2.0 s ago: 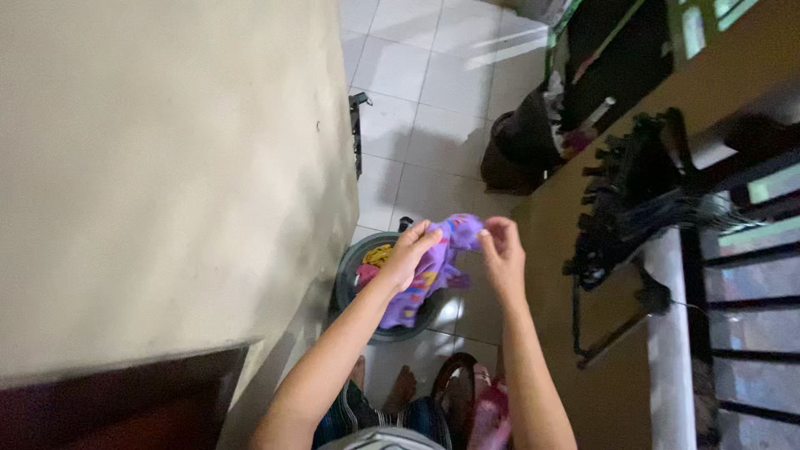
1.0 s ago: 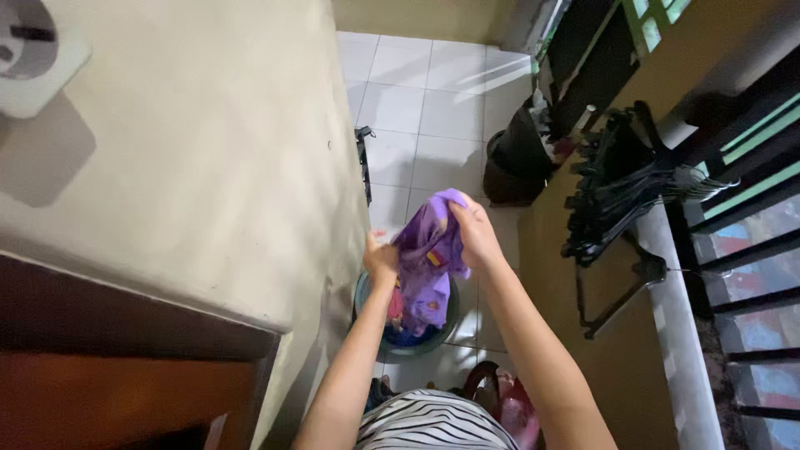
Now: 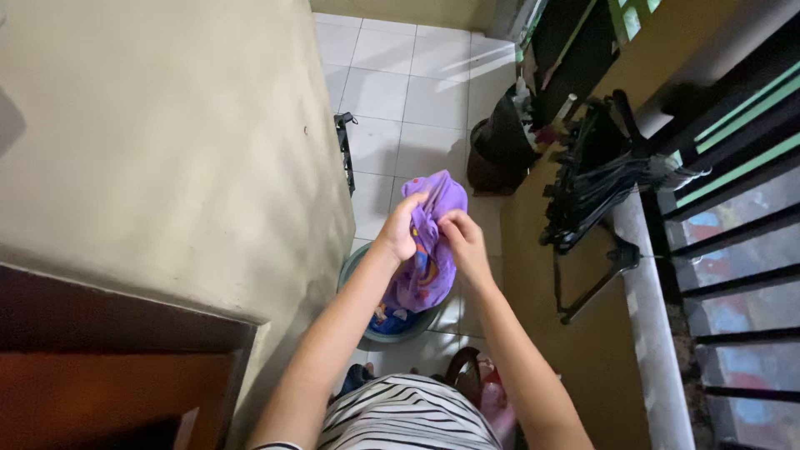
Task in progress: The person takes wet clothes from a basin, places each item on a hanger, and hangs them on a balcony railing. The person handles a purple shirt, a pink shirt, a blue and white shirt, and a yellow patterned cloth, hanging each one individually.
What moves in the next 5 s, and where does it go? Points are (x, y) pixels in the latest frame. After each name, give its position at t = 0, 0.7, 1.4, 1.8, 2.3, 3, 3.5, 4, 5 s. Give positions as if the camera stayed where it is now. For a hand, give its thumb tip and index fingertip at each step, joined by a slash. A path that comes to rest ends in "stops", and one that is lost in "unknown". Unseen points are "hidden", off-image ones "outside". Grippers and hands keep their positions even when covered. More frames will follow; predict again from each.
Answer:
purple rainbow-print shirt: (429, 244) (424, 254) (468, 191) (464, 191) (473, 190) (443, 223) (440, 244) (452, 204) (449, 240)
left hand: (422, 193)/(439, 197) (409, 209)/(426, 209) (420, 210)/(407, 195) (406, 214)/(399, 199) (465, 239)/(470, 244) (438, 174)/(455, 177) (469, 189)/(477, 200) (412, 150)/(429, 157) (456, 188)/(464, 195)
right hand: (445, 225)/(442, 223) (402, 244)/(402, 241) (520, 166)/(500, 157) (549, 165)/(518, 156) (526, 186)/(499, 173) (519, 216)/(512, 202) (437, 213)/(434, 191) (541, 159)/(509, 170) (536, 199)/(539, 183)

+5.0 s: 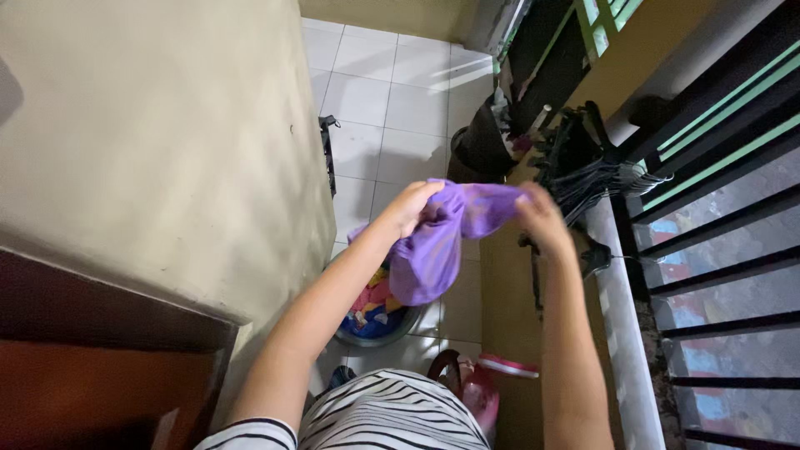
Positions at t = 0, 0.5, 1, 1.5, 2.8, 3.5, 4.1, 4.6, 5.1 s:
purple rainbow-print shirt: (435, 238) (441, 167) (459, 190) (419, 215) (424, 223) (473, 202) (428, 213) (442, 177) (431, 207)
left hand: (442, 187)/(450, 193) (462, 152)/(473, 149) (479, 205)/(467, 218) (421, 175)/(423, 156) (413, 177)/(420, 160) (401, 252)/(384, 241) (365, 159)/(359, 139) (351, 151)/(350, 141) (393, 185)/(384, 138)
right hand: (518, 198)/(520, 182) (441, 251)/(456, 254) (435, 199)/(425, 200) (479, 187)/(470, 191) (432, 204)/(415, 200) (568, 158)/(575, 148) (539, 190)/(544, 169) (541, 197)/(557, 171) (523, 193)/(550, 156)

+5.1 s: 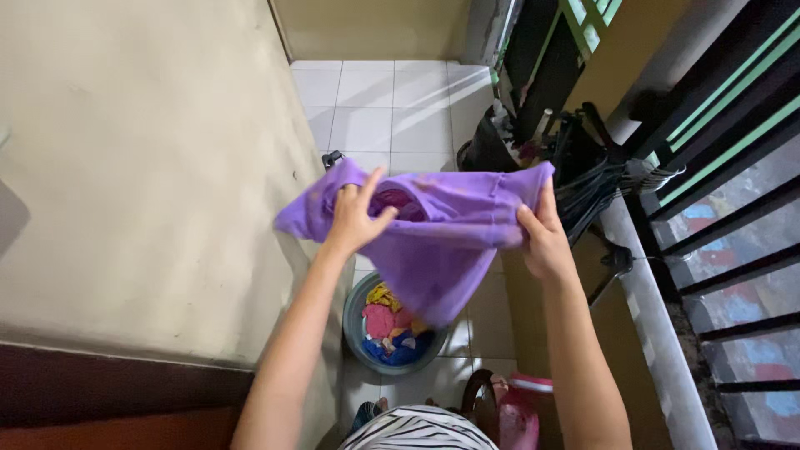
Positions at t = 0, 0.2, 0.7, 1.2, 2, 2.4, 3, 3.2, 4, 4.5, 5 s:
purple rainbow-print shirt: (431, 231) (441, 221) (427, 234) (428, 244) (433, 258) (452, 253) (455, 266) (439, 277) (446, 246) (453, 266) (475, 246)
left hand: (392, 214)/(379, 171) (442, 257)/(428, 195) (396, 190)/(421, 180) (376, 190)/(391, 197) (389, 219)/(413, 218) (405, 240)/(399, 225) (447, 209)/(448, 213) (459, 206)/(455, 214) (370, 246)/(376, 234) (414, 226)/(425, 216) (374, 234)/(390, 235)
right hand: (519, 208)/(542, 168) (466, 209)/(494, 162) (486, 242)/(498, 213) (472, 241)/(463, 227) (493, 233)/(485, 230) (507, 207)/(501, 207) (504, 221)/(499, 213) (460, 244)/(469, 229) (523, 200)/(518, 207) (499, 243)/(502, 209) (513, 216)/(498, 203)

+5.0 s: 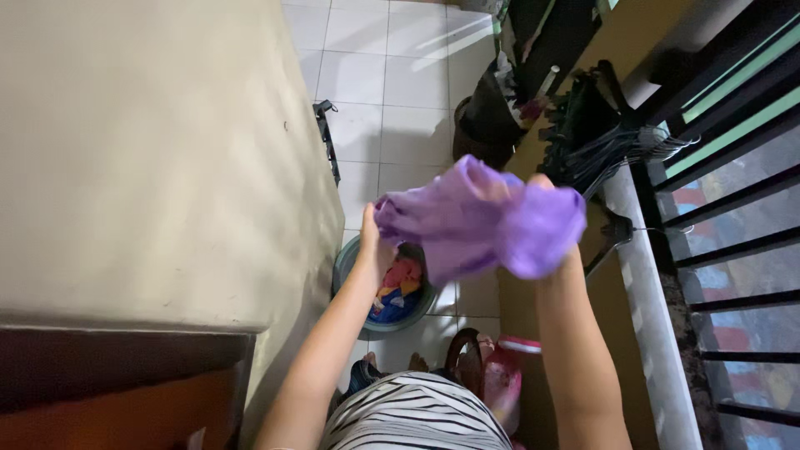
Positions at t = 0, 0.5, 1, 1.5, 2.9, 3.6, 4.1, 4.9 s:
purple rainbow-print shirt: (479, 221) (437, 251) (453, 249) (467, 249) (471, 229) (526, 186) (514, 199) (506, 139)
black plastic hanger with metal hook: hidden hidden hidden hidden hidden hidden (687, 130) (664, 176)
left hand: (369, 203)/(385, 203) (414, 198)/(438, 197) (438, 243)/(457, 218) (443, 246)/(440, 206) (503, 159)/(508, 168) (532, 132)/(533, 149) (530, 128)/(534, 134) (509, 88)/(528, 87)
right hand: (529, 195)/(512, 180) (487, 278)/(472, 252) (497, 202)/(493, 201) (528, 189)/(523, 192) (616, 188)/(616, 182) (602, 169)/(628, 159) (657, 164)/(660, 156) (661, 218)/(648, 219)

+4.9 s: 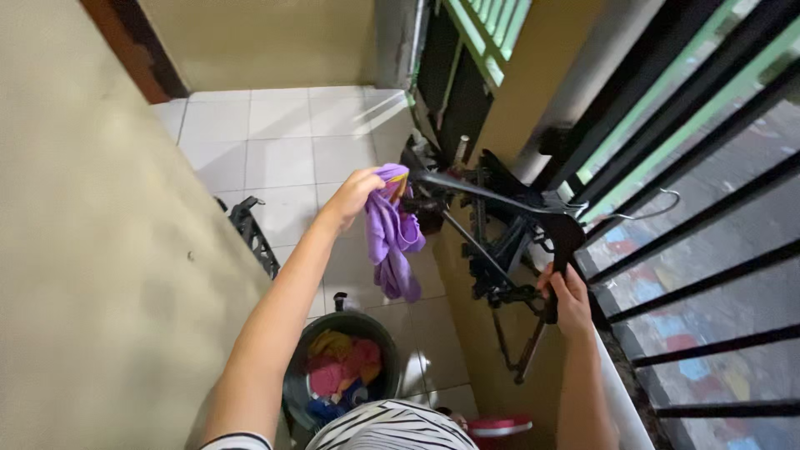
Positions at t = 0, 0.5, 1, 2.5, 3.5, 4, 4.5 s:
purple rainbow-print shirt: (392, 231) (340, 254) (363, 266) (373, 262) (400, 300) (497, 325) outside
black plastic hanger with metal hook: (548, 231) (485, 207) (402, 194) (314, 166) (396, 222) (561, 257) outside
left hand: (381, 186)/(400, 181) (354, 187)/(357, 185) (364, 199)/(370, 187) (291, 177)/(281, 173) (380, 224)/(365, 212) (461, 228)/(463, 216) (695, 346)/(719, 327)
right hand: (556, 272)/(546, 274) (527, 239)/(519, 236) (457, 210)/(459, 197) (486, 232)/(488, 246) (474, 255)/(472, 244) (642, 361)/(645, 350) outside

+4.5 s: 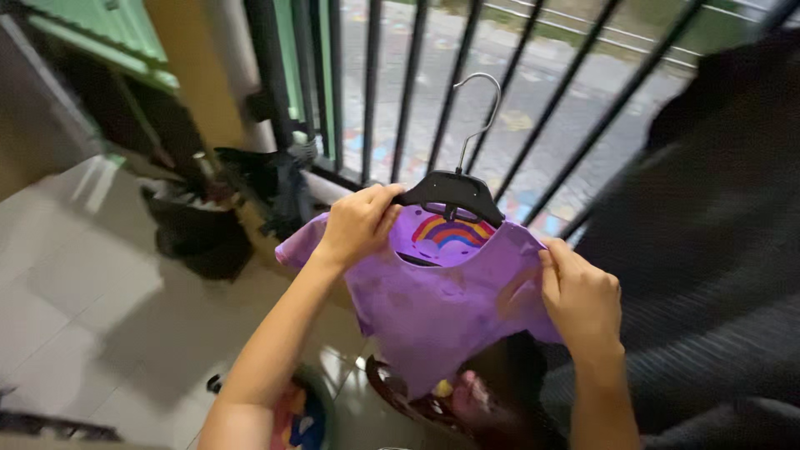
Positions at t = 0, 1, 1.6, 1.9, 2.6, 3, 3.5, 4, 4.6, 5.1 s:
purple rainbow-print shirt: (444, 294) outside outside outside outside outside outside hidden hidden hidden
black plastic hanger with metal hook: (452, 194) outside outside outside outside outside hidden hidden hidden hidden
left hand: (401, 208)/(401, 187) (757, 140)/outside outside outside outside (639, 58)/outside (448, 89)/(445, 26) (301, 161)/(275, 110) (192, 300)/(146, 269) (145, 408)/(92, 395)
right hand: (543, 253)/(542, 242) outside unknown

